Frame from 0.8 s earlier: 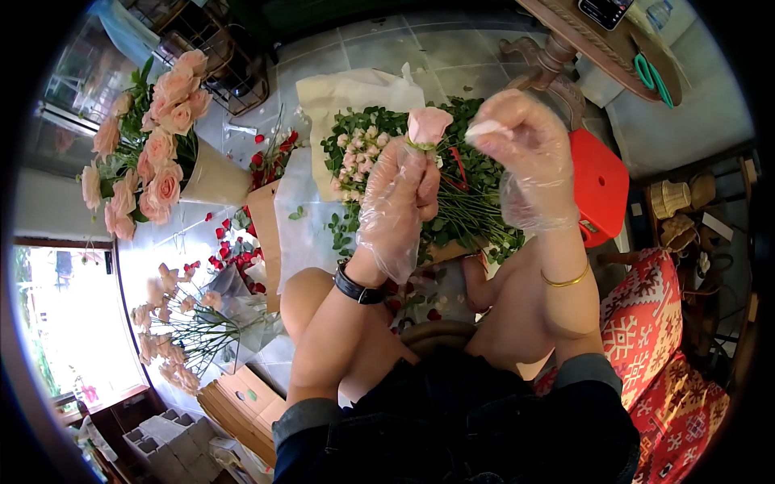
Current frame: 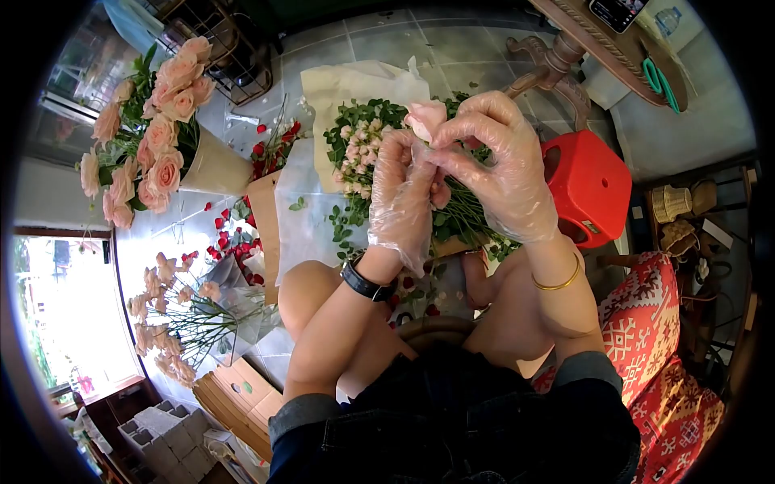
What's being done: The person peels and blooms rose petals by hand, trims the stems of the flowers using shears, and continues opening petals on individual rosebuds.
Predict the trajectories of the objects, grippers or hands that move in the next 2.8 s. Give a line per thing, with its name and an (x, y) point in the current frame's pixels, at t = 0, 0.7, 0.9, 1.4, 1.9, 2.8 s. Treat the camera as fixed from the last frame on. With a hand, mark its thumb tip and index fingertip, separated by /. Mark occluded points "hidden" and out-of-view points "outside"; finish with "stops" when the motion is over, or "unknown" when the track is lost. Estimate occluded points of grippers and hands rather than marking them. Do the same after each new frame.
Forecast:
pale pink rose: (425, 121) (428, 121) (432, 122) (427, 122) (438, 126) (441, 129)
left hand: (428, 145)/(423, 144) (425, 144)/(439, 131) (426, 144)/(440, 136) (424, 143)/(429, 149) (430, 144)/(438, 152) (425, 147)/(445, 146)
right hand: (442, 157)/(450, 137) (454, 154)/(458, 125) (451, 161)/(460, 141) (478, 141)/(481, 126) (458, 153)/(457, 136) (451, 168)/(469, 128)

